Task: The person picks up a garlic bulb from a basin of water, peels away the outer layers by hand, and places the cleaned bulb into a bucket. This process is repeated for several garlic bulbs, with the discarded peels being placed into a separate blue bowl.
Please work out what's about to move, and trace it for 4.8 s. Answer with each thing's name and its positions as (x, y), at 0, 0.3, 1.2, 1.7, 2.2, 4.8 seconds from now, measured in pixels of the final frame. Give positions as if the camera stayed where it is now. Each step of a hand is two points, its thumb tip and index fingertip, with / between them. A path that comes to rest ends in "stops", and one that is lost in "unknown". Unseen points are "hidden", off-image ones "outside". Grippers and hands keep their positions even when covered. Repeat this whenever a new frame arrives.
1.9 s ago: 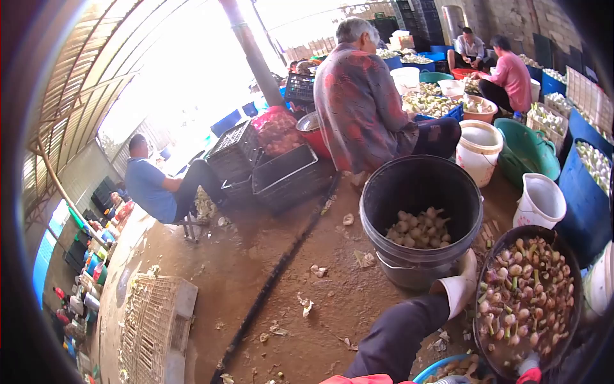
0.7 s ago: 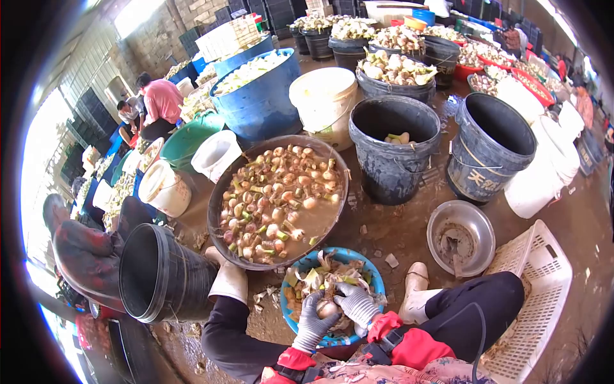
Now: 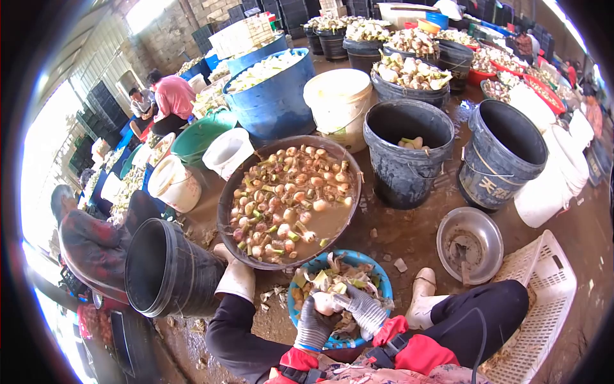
garlic bulb: (325, 303) (326, 298) hidden hidden (280, 290) hidden
left hand: (308, 299)/(321, 292) (323, 301)/(318, 285) (285, 299)/(294, 291) (275, 301)/(287, 300) (269, 297)/(276, 289) unknown
right hand: (336, 295)/(332, 290) (342, 292)/(338, 287) (344, 292)/(341, 286) (375, 271)/(371, 263) (344, 303)/(341, 295) unknown

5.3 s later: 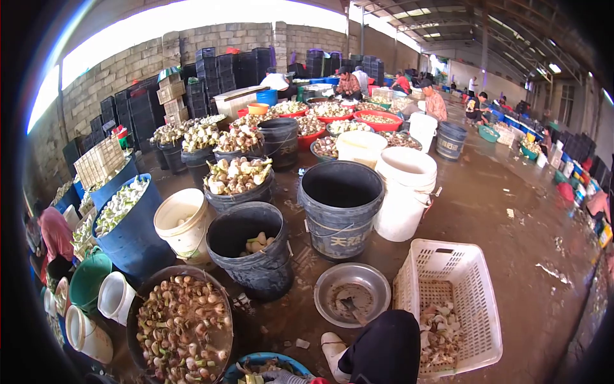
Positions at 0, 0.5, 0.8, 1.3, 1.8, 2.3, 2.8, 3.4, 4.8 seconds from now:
garlic bulb: hidden hidden (251, 383) outside outside outside hidden hidden hidden

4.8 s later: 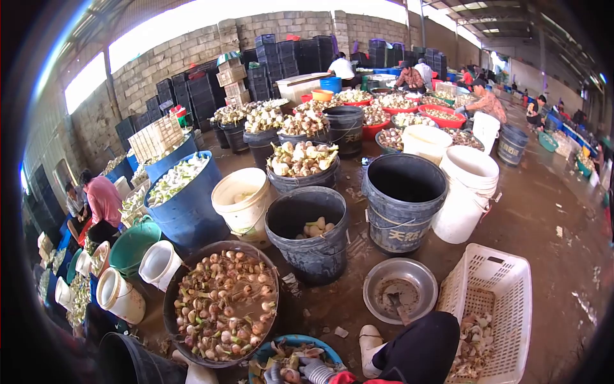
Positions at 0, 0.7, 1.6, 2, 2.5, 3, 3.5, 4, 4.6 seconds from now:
garlic bulb: (291, 375) hidden (263, 375) (259, 382) (262, 376) (270, 374) (280, 375) (275, 376) (267, 353)
left hand: (297, 374)/(284, 362) (291, 374)/(276, 364) (271, 370)/(262, 367) (236, 380)/(252, 373) (249, 380)/(261, 376) (261, 377)/(262, 376) (270, 376)/(268, 380) (261, 379)/(265, 377) (252, 352)/(260, 348)
right hand: (301, 366)/(293, 364) (295, 363)/(286, 364) (287, 375)/(284, 373) (310, 345)/(306, 342) outside/(272, 366) (283, 372)/(281, 358) (289, 364)/(284, 353) (295, 357)/(292, 356) (300, 355)/(296, 350)

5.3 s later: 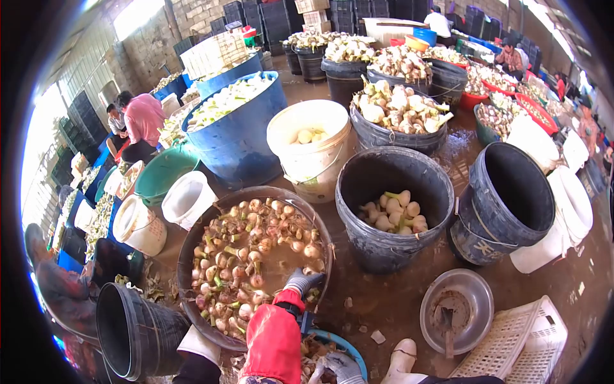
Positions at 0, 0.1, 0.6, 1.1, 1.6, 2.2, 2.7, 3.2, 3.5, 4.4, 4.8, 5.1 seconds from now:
garlic bulb: hidden (308, 277) (293, 376) outside outside outside (266, 383) (268, 321) (268, 321) (296, 293) (423, 184) hidden
left hand: (319, 274)/(304, 273) (317, 279)/(303, 276) outside/(290, 366) outside/(297, 381) outside/(285, 382) outside/(269, 377) (244, 378)/(262, 376) (230, 367)/(240, 365) (252, 337)/(248, 330) (282, 285)/(292, 272) (302, 274)/(295, 273) (308, 289)/(310, 286)
right hand: (330, 361)/(327, 358) (329, 361)/(325, 358) (310, 375)/(311, 364) outside/(304, 377) outside/(301, 380) outside outside outside outside (308, 376)/(307, 367) (308, 378)/(307, 371) (315, 371)/(309, 368)

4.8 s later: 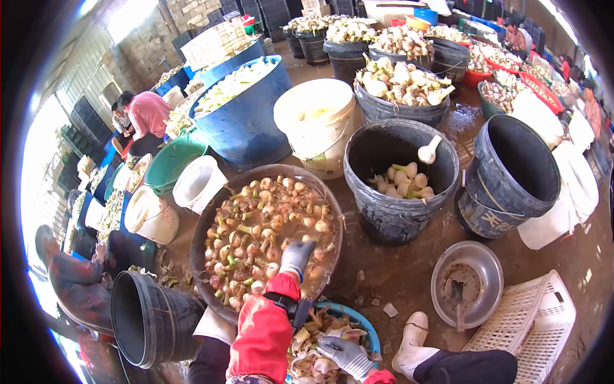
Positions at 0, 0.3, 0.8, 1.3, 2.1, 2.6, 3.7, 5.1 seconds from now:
garlic bulb: hidden (318, 267) (317, 349) (312, 367) (309, 362) (292, 362) (306, 368) hidden
left hand: (314, 247)/(307, 247) (320, 261)/(322, 258) (326, 360)/(319, 338) (324, 374)/(303, 354) (291, 356)/(305, 350) (300, 361)/(288, 349) (292, 358)/(294, 356) (318, 287)/(312, 280)
right hand: (321, 350)/(320, 343) (328, 343)/(323, 340) (326, 348)/(329, 334) (330, 358)/(328, 344) (322, 360)/(319, 353) (310, 370)/(308, 361) (319, 365)/(316, 356) (331, 339)/(328, 337)

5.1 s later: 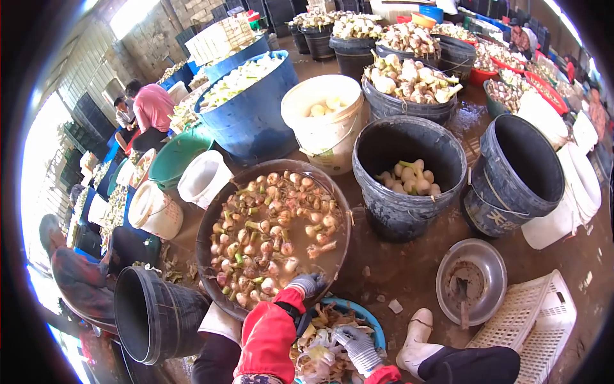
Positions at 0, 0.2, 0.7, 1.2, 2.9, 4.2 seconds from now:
garlic bulb: hidden (314, 281) (320, 357) (321, 358) hidden (320, 365)
left hand: (325, 283)/(318, 275) (319, 298)/(315, 280) (332, 365)/(313, 342) (309, 363)/(312, 349) (322, 372)/(310, 354) (314, 362)/(316, 354)
right hand: (338, 335)/(335, 332) (339, 332)/(337, 329) (326, 352)/(327, 339) (332, 357)/(327, 346) (332, 366)/(323, 359) (325, 360)/(324, 346)

